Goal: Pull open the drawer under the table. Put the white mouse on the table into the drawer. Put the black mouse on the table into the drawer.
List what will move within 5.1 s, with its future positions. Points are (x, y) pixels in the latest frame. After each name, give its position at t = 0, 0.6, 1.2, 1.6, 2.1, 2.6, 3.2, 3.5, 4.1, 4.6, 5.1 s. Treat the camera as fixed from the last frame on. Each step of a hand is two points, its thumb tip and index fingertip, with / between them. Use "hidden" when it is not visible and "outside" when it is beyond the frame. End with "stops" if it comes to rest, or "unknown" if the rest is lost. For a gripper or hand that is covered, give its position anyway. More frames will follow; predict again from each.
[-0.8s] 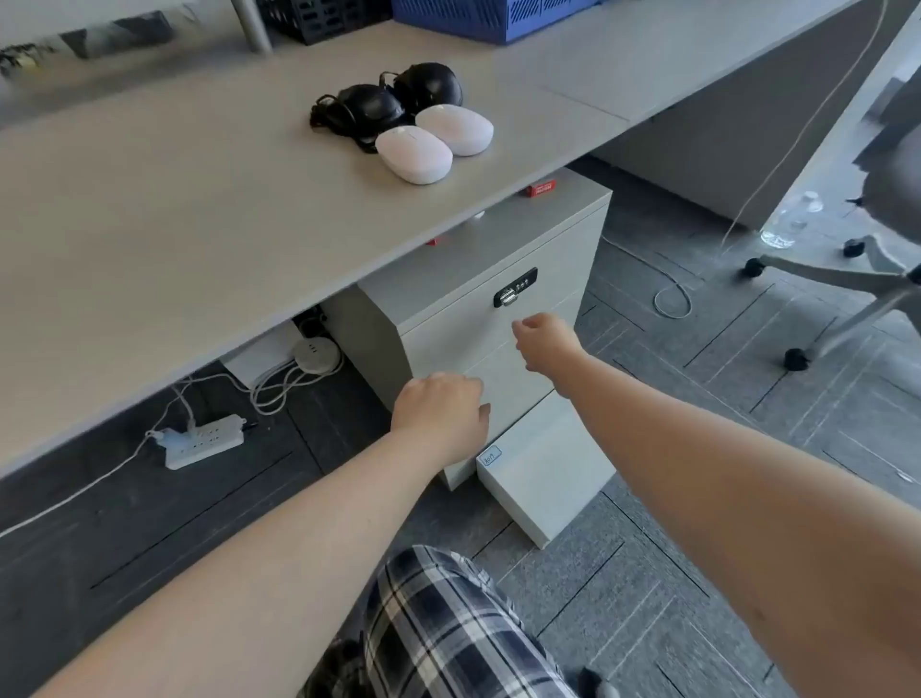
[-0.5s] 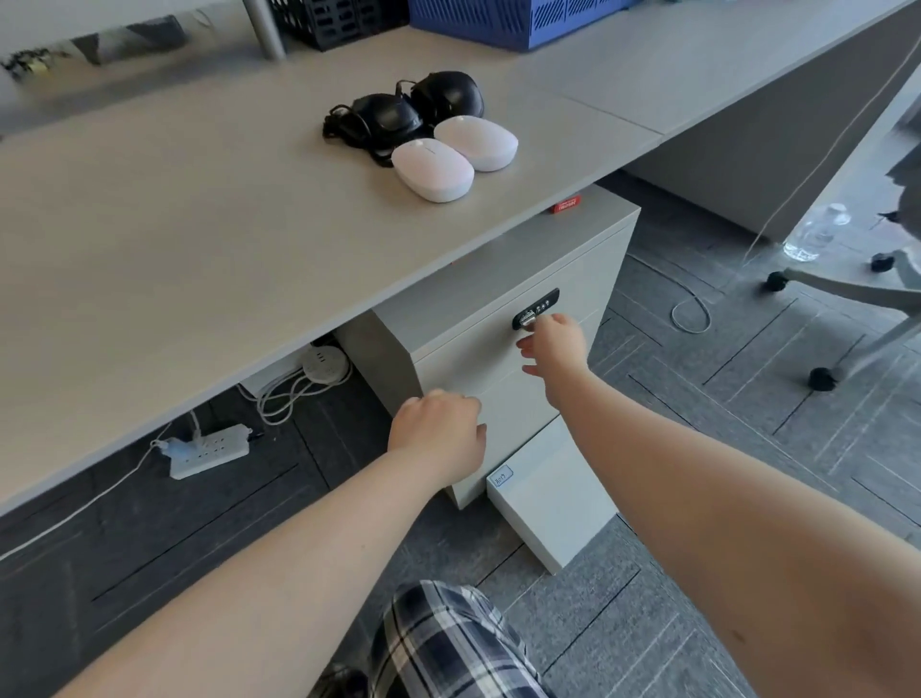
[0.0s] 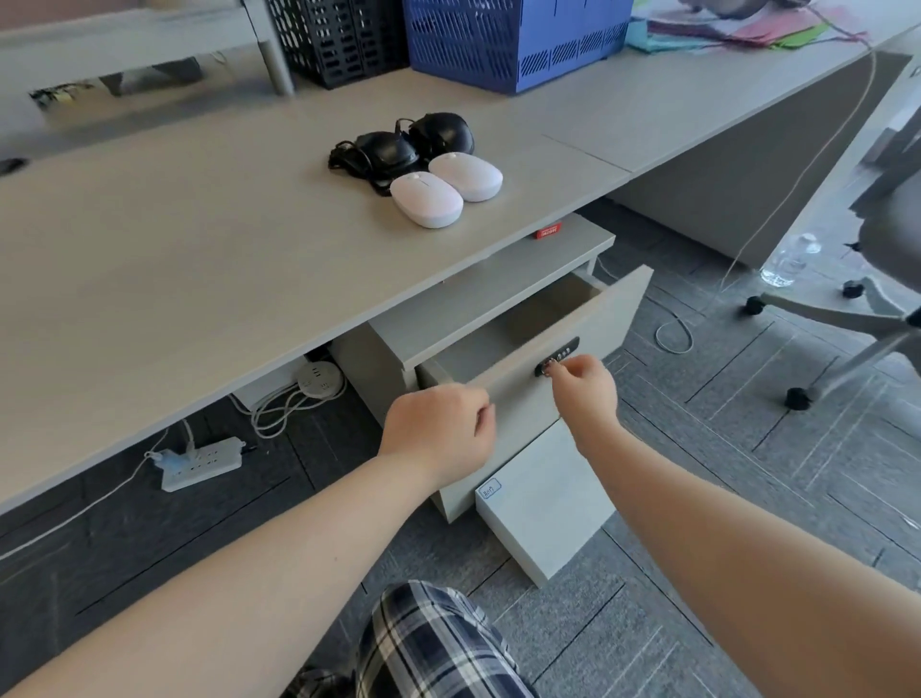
top cabinet drawer with lock: (530, 353) (557, 387) (589, 437) stops
white wireless mouse: (426, 199) (426, 199) (426, 199) (426, 199) (426, 190) (522, 273) (535, 396) (544, 408) (530, 406) stops
white wireless mouse: (466, 176) (466, 176) (466, 176) (466, 176) (459, 168) (597, 257) (563, 367) (566, 376) (570, 383) stops
left hand: (484, 397)/(473, 418) (433, 348)/(433, 354) (423, 310)/(424, 319) (427, 225)/(408, 202) (470, 204)/(397, 152) (567, 301)/(486, 213) (572, 411)/(520, 364) (584, 428)/(522, 362) (529, 249)/(518, 257) (419, 188)/(376, 127) (409, 169)/(396, 135)
right hand: (559, 364)/(555, 370) (607, 326)/(625, 352) (712, 400)/(750, 437) (560, 253)/(573, 279) (449, 171)/(470, 135) (592, 276)/(610, 233) (562, 386)/(565, 344) (562, 400)/(567, 352) (547, 230)/(546, 237) (443, 162)/(457, 124) (410, 158)/(415, 143)

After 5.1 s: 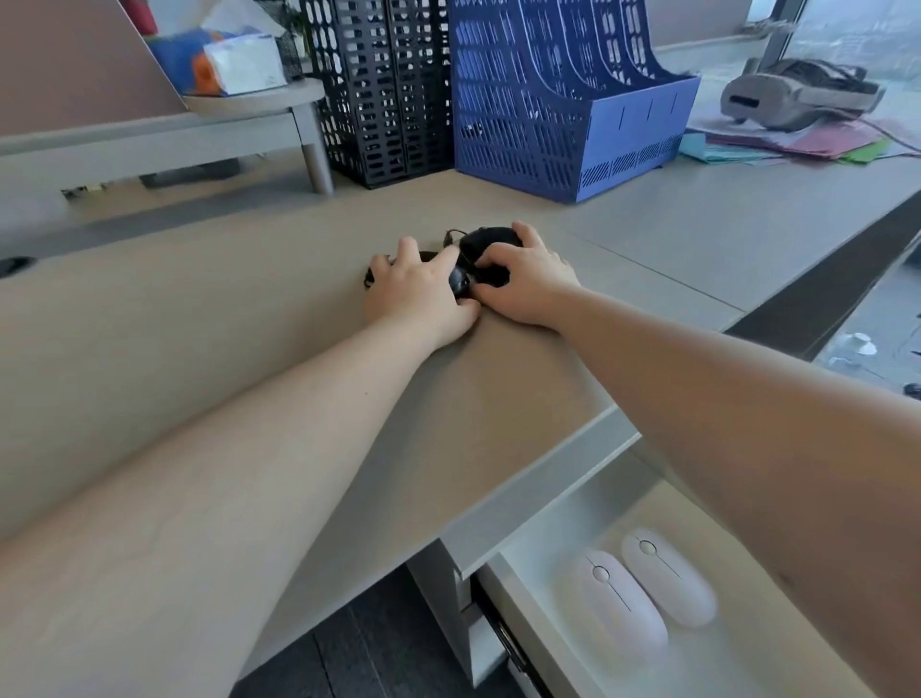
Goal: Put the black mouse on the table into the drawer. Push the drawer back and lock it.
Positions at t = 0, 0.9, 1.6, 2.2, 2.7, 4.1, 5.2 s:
top cabinet drawer with lock: (669, 619) (669, 619) (669, 619) (669, 619) (669, 619) outside (580, 500)
black wired mouse: (432, 275) (517, 353) (732, 660) (688, 689) outside outside hidden
black wired mouse: (491, 252) (588, 309) (820, 648) (770, 666) (777, 665) (804, 675) hidden
left hand: (468, 296)/(453, 255) (518, 389)/(521, 355) outside/(789, 676) outside/(733, 679) outside/(733, 697) (647, 475)/(594, 390) (580, 366)/(539, 319)
right hand: (469, 282)/(472, 262) (612, 339)/(593, 269) (840, 681)/(785, 593) (795, 696)/(725, 634) outside/(729, 649) outside (631, 509)/(612, 462)

